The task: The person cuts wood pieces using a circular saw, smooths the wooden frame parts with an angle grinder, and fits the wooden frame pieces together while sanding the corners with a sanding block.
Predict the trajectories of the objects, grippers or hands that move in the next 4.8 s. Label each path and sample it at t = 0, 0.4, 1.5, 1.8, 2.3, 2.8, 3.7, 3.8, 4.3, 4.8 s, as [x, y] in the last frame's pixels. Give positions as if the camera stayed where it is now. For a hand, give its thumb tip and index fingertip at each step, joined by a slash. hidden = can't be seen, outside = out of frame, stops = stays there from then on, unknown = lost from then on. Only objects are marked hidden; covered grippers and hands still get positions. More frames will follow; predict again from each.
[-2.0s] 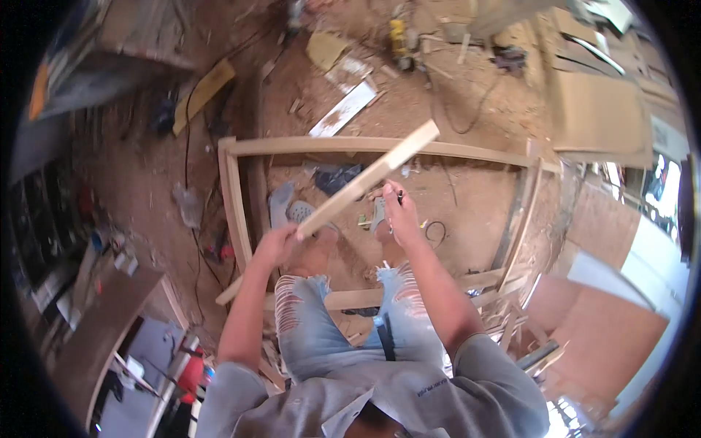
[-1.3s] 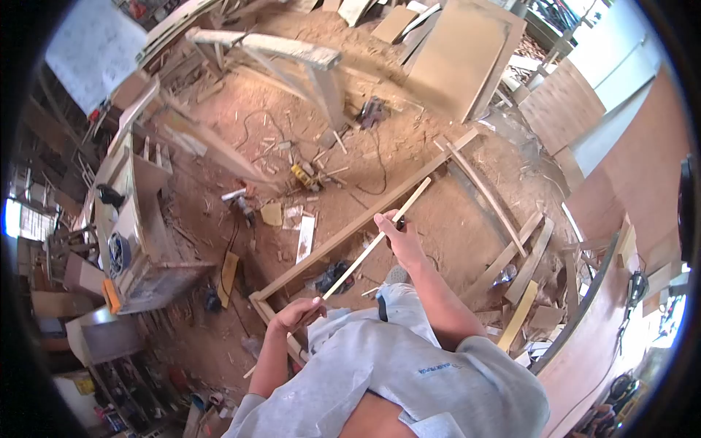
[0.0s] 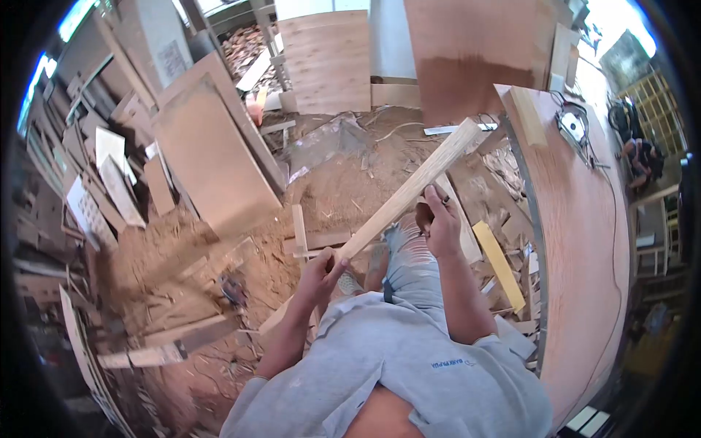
long wooden strip: [372, 228] [404, 154] [485, 63] [517, 83] [543, 105] [552, 133] [584, 124] [585, 128] [545, 160] [528, 194]
red and grey circular saw: [573, 126] [573, 126] [573, 126] [573, 126] [573, 126] [573, 126] [577, 127] [581, 122] [519, 86] [467, 66]
wooden saw guide with metal rod: hidden hidden [580, 147] [580, 147] [580, 147] [580, 147] [580, 142] [594, 142] [536, 107] [471, 83]
dark pen: [444, 199] [473, 129] [487, 80] [489, 92] [515, 131] [538, 124] stops
left hand: [347, 260]/[333, 268] [387, 149]/[369, 156] [466, 12]/[462, 18] [493, 22]/[488, 27] [534, 48]/[525, 46] [559, 75]/[552, 73] [583, 72]/[577, 71] [583, 74]/[577, 72] [565, 109]/[564, 107] [544, 159]/[549, 167]
right hand: [431, 188]/[418, 188] [466, 95]/[454, 94] [504, 41]/[493, 45] [511, 56]/[499, 58] [525, 97]/[529, 110] [547, 99]/[553, 112] [586, 110]/[587, 118] [589, 109]/[589, 115] [539, 66]/[533, 70] [490, 50]/[477, 58]

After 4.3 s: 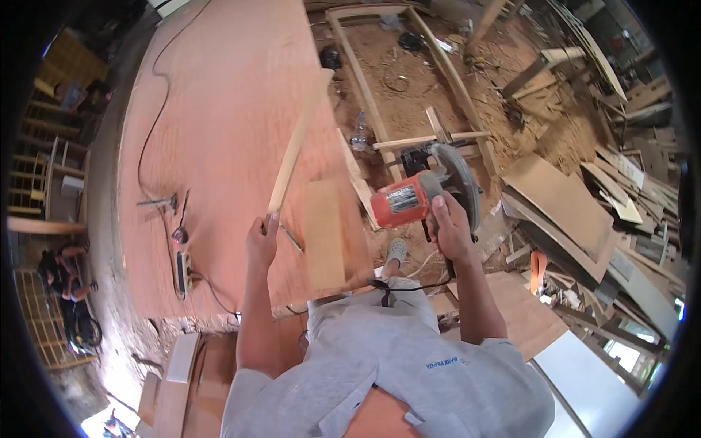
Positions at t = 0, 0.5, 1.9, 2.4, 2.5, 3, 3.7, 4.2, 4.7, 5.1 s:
long wooden strip: [279, 192] [288, 173] [289, 180] [289, 180] [289, 180] [289, 180] [289, 180] [289, 180] [323, 164] [311, 174]
red and grey circular saw: [429, 195] [479, 234] [419, 234] [422, 235] [421, 235] [429, 232] [462, 236] [454, 230] [391, 175] [365, 153]
wooden saw guide with metal rod: [438, 129] [488, 187] [378, 185] [374, 192] [399, 196] [395, 197] [224, 164] [232, 175] stops
left hand: [277, 216]/[269, 231] [301, 174]/[291, 167] [386, 223]/[382, 233] [377, 218]/[373, 227] [361, 184]/[354, 189] [392, 181]/[387, 180] [226, 166]/[229, 168] [285, 192]/[280, 179] [299, 174]/[285, 158] [298, 179]/[287, 159]
right hand: [436, 197]/[427, 207] [483, 242]/[483, 236] [420, 264]/[422, 243] [428, 277]/[426, 250] [433, 282]/[427, 255] [442, 289]/[433, 265] [462, 263]/[463, 244] [450, 246]/[454, 234] [395, 171]/[391, 171] [359, 141]/[359, 150]

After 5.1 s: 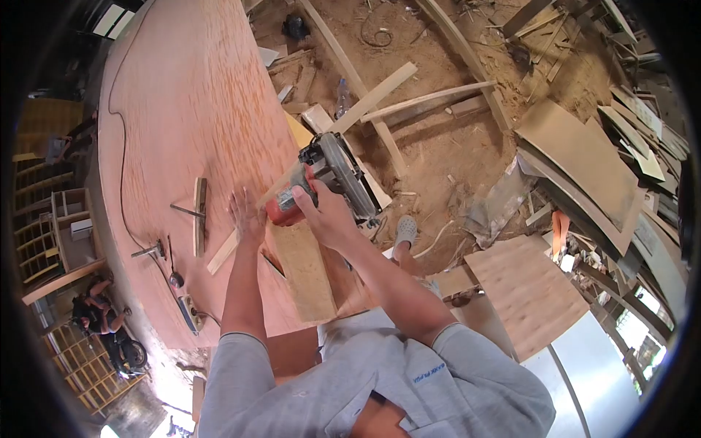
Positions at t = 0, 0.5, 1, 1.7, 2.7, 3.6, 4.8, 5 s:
long wooden strip: [291, 175] [339, 129] [354, 128] [221, 243] [264, 204] hidden [267, 180] [208, 58]
sawn wooden strip piece: hidden hidden hidden hidden [389, 133] [389, 133] [362, 154] [369, 102]
red and grey circular saw: [323, 181] [315, 172] [313, 153] [321, 142] [469, 136] [448, 144] [452, 158] [452, 158]
left hand: [264, 208]/[246, 189] [266, 211]/[244, 188] [269, 203]/[254, 175] [268, 204]/[258, 178] [268, 194]/[253, 174] [278, 184]/[253, 177] [287, 150]/[273, 137] [188, 114]/[179, 84]
right hand: [297, 190]/[310, 185] [286, 194]/[302, 186] [294, 181]/[307, 175] [286, 165]/[298, 168] [466, 155]/[470, 150] [433, 162]/[436, 161] [369, 168]/[368, 153] [366, 147]/[347, 125]

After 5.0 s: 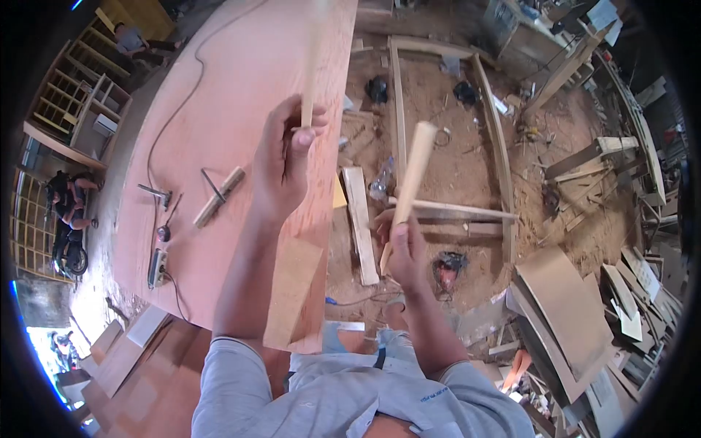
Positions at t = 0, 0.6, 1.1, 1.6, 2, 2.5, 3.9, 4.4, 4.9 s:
long wooden strip: [310, 82] [366, 222] [348, 242] [374, 270] [379, 261] [339, 229] [340, 209] [361, 194] [358, 196]
sawn wooden strip piece: [409, 192] [387, 196] [369, 215] [388, 246] [392, 248] [353, 222] [340, 208] [345, 198] [343, 203]
wide wooden block: [292, 293] [292, 293] [292, 293] [292, 293] [284, 284] [215, 290] [213, 278] stops
left hand: [305, 133]/[306, 105] [374, 261]/[400, 245] [377, 270]/[383, 243] [305, 297]/[275, 273] [290, 303]/[267, 284] [221, 294]/[200, 281] [317, 227]/[313, 213] [321, 224]/[317, 211] [302, 229]/[284, 216]
right hand: [395, 225]/[389, 202] [406, 276]/[411, 255] [385, 288]/[395, 259] [382, 285]/[391, 262] [349, 249]/[350, 228] [310, 237]/[302, 222] [342, 208]/[341, 206] [414, 270]/[419, 267] [430, 263]/[433, 262]

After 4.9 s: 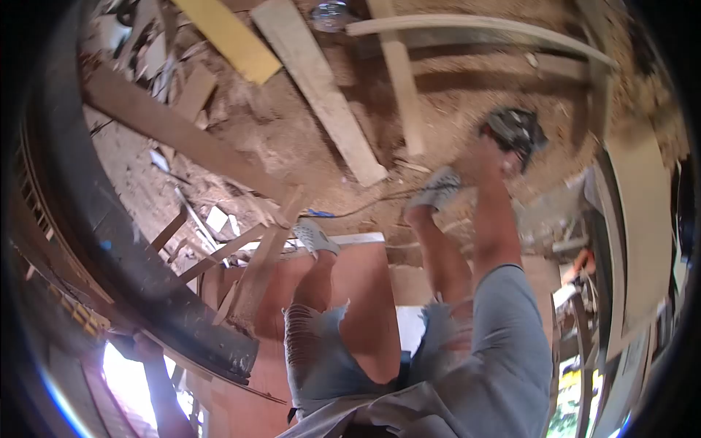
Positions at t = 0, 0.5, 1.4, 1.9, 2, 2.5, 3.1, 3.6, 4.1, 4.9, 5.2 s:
long wooden strip: [130, 215] [134, 221] [115, 337] [105, 341] [105, 343] [86, 258] [82, 282] [81, 303] [85, 286] [126, 338] [130, 333]
sawn wooden strip piece: [128, 211] [133, 218] [112, 335] [101, 339] [102, 342] [83, 255] [79, 279] [78, 301] [82, 284] [124, 336] [127, 331]
red and grey circular saw: [512, 138] [522, 191] outside outside hidden hidden hidden hidden hidden hidden hidden
left hand: [133, 332]/[111, 313] [138, 326]/[114, 312] [136, 345]/[113, 323] [131, 352]/[113, 332] [129, 355]/[114, 337] [135, 335]/[109, 313] [115, 356]/[113, 323] [129, 366]/[115, 329] [141, 357]/[114, 324] [139, 346]/[109, 327] [141, 340]/[115, 317]
right hand: [473, 149]/[479, 141] [517, 209]/[520, 187] outside outside outside outside/[137, 427] outside/[138, 425] unknown

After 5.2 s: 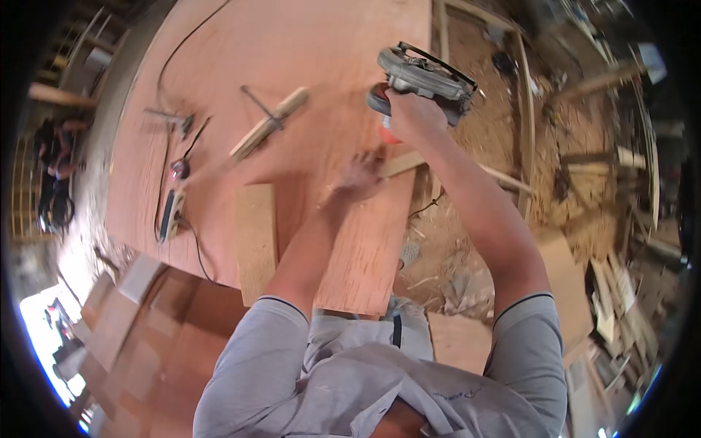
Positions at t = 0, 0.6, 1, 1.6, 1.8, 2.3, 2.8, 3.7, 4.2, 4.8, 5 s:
long wooden strip: [389, 170] [302, 290] [227, 254] [271, 288] [437, 316] [563, 276] [567, 172] [587, 85] [584, 69] [571, 52] [574, 52]
sawn wooden strip piece: [389, 168] [302, 288] [230, 254] [277, 287] [439, 316] [564, 278] [568, 174] [587, 87] [585, 70] [571, 53] [575, 53]
red and grey circular saw: [422, 90] [353, 99] [351, 102] [351, 102] [351, 102] [351, 102] [351, 102] hidden hidden hidden hidden
wide wooden block: [257, 241] [257, 241] [259, 241] [297, 275] [435, 290] [554, 298] [573, 268] [580, 140] [579, 125] [578, 96] [585, 95]
left hand: [384, 180]/[382, 156] [302, 309]/[290, 295] [265, 299]/[227, 283] [305, 334]/[273, 306] [448, 363]/[432, 321] [553, 298]/[547, 292] [565, 187]/[558, 187] [590, 92]/[585, 92] [586, 70]/[581, 69] [570, 49]/[565, 47] [574, 49]/[570, 48]
right hand: [395, 111]/[394, 100] [334, 135]/[337, 131] [318, 200]/[316, 182] [395, 345]/[395, 316] [462, 354]/[461, 315] [566, 314]/[557, 306] [583, 269]/[577, 268] [594, 133]/[588, 133] [590, 120]/[584, 126] [585, 86]/[583, 97] [593, 86]/[590, 95]

